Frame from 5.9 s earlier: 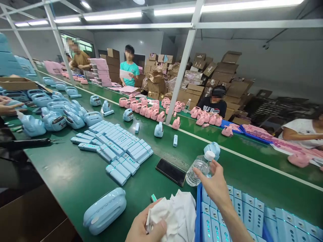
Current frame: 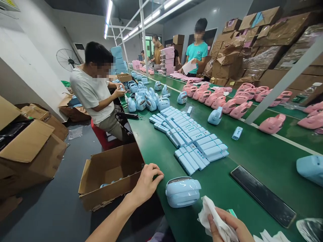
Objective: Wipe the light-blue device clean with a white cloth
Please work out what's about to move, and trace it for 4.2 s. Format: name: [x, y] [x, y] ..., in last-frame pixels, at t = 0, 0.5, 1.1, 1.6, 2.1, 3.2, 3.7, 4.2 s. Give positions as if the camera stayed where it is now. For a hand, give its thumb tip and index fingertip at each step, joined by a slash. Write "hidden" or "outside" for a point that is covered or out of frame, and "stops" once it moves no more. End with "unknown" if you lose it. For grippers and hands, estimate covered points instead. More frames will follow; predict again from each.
light-blue device with handle: [183, 192] [183, 192] [191, 198] [194, 201] [195, 205] [180, 191] [177, 191] [178, 188]
crumpled white cloth: hidden hidden [213, 208] [204, 209] [214, 203] [204, 203] [198, 189] [191, 189]
left hand: [162, 174]/[164, 177] [158, 176]/[161, 179] [191, 218]/[192, 185] [190, 220]/[195, 189] [190, 220]/[196, 191] [183, 198]/[173, 176] [182, 200]/[170, 179] [177, 193]/[171, 176]

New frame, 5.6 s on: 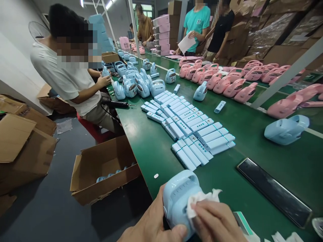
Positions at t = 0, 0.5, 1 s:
light-blue device with handle: [183, 200] [186, 211] [185, 216]
left hand: [184, 230]/[177, 184] outside/[176, 193] outside/[177, 193]

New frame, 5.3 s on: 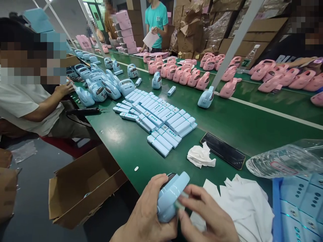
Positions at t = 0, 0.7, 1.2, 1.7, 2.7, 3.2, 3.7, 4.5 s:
light-blue device with handle: [172, 196] [170, 195] [162, 187] [162, 186] [160, 190] [159, 189] [159, 189] [160, 201]
small green and white eraser block: [181, 201] [190, 191] hidden hidden [189, 189] [186, 186] [183, 183] hidden
left hand: [171, 211]/[168, 179] [167, 211]/[164, 177] [168, 213]/[161, 171] [170, 210]/[162, 173] [161, 220]/[158, 174] [165, 220]/[160, 174] [162, 222]/[159, 176] [152, 234]/[159, 187]
right hand: [183, 212]/[177, 206] [191, 203]/[190, 195] unknown

